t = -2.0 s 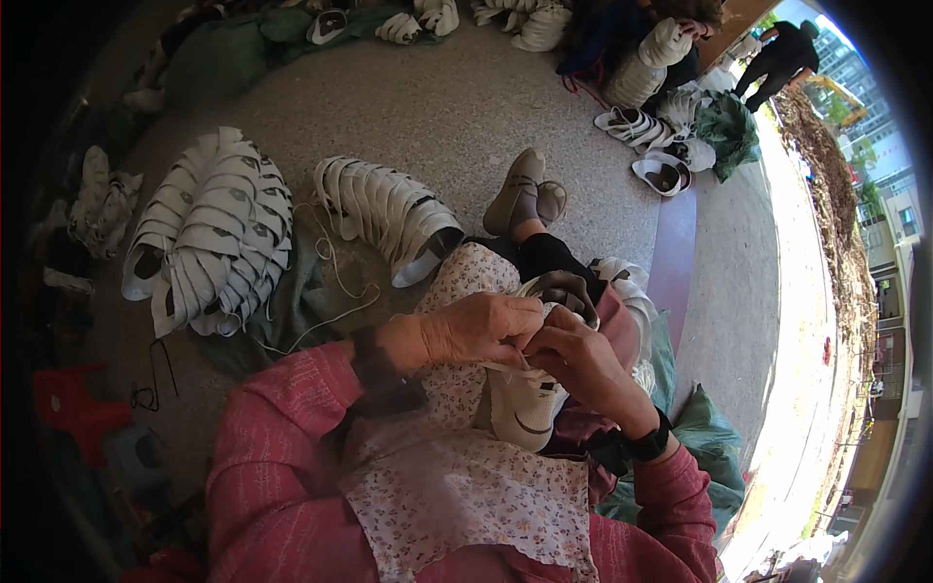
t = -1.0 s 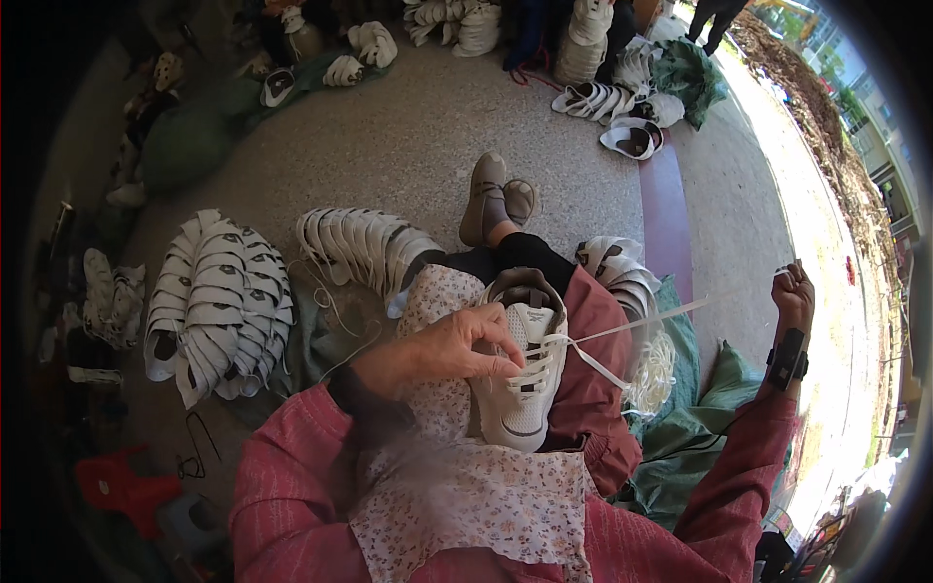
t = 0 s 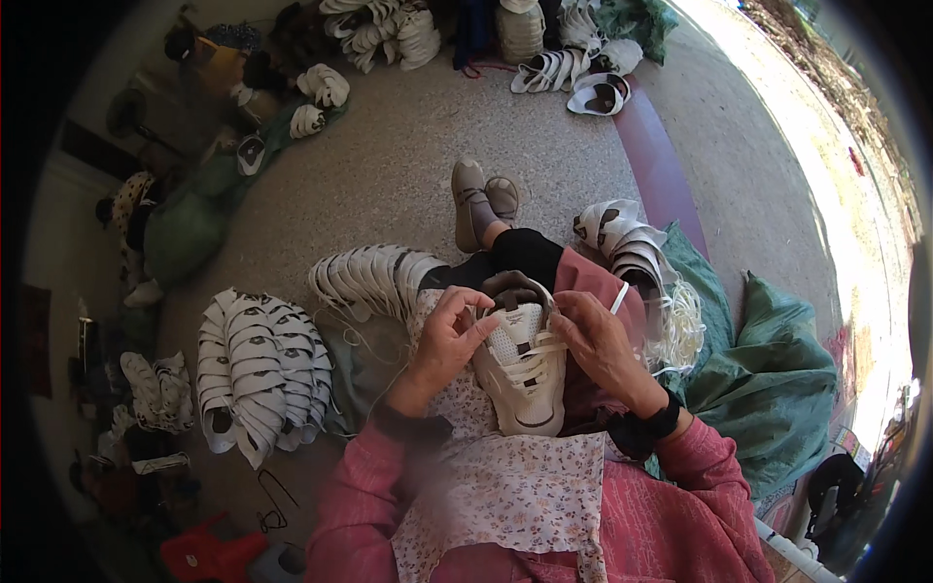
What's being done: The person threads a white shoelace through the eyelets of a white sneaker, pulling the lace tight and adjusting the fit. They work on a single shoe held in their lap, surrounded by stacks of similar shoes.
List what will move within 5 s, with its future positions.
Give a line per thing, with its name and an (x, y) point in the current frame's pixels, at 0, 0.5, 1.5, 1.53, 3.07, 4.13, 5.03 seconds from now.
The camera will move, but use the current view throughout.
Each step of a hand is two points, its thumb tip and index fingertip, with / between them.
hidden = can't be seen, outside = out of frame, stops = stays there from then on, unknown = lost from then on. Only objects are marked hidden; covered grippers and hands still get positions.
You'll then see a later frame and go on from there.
white shoelace: (531, 354) (533, 365) (528, 359) (528, 360) (526, 362) (520, 352) (370, 416)
left hand: (495, 318)/(491, 308) (519, 373)/(520, 351) (463, 306)/(469, 288) (492, 310)/(492, 293) (518, 356)/(526, 319) (516, 310)/(532, 302) (515, 311)/(522, 285)
right hand: (558, 321)/(560, 306) (556, 377)/(558, 377) (733, 275)/(726, 253) (709, 274)/(702, 250) (552, 349)/(545, 341) (524, 338)/(519, 326) (127, 161)/(127, 184)

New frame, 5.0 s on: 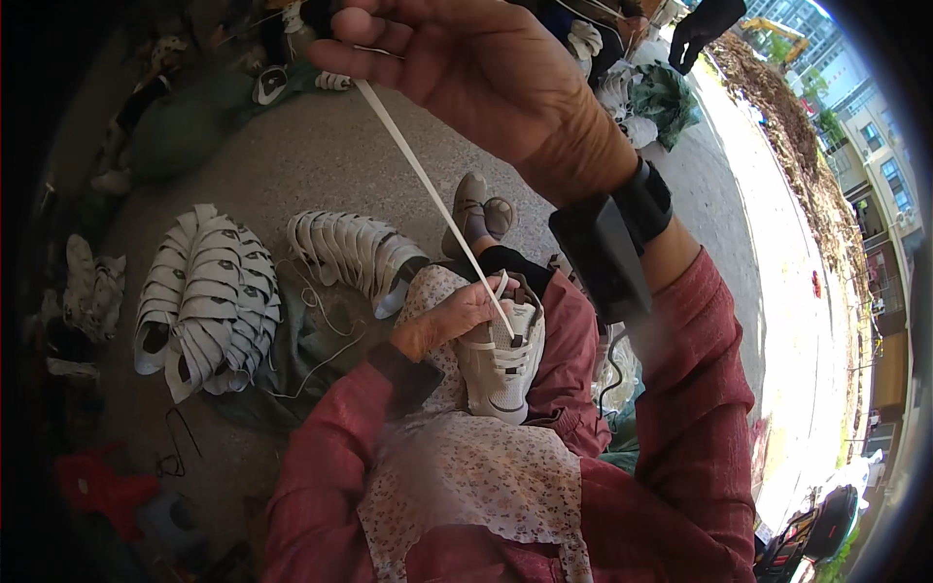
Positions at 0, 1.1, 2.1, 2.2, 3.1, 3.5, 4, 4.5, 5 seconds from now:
white shoelace: (504, 329) (512, 344) (505, 348) (503, 340) (501, 344) (492, 346) (481, 348) (514, 338) (500, 344)
left hand: (513, 310)/(520, 291) (504, 341)/(513, 329) (502, 338)/(494, 348) (489, 321)/(480, 336) (480, 347)/(482, 338) (393, 386)/(372, 391) (90, 338)/(113, 361) (493, 329)/(499, 316) (493, 343)/(493, 336)
right hand: outside/(350, 8) (538, 348)/(533, 339) (528, 335)/(528, 331) (533, 326)/(531, 323) (520, 306)/(515, 297) (517, 311)/(522, 298) (514, 324)/(520, 310) (499, 323)/(500, 305) (504, 319)/(505, 312)

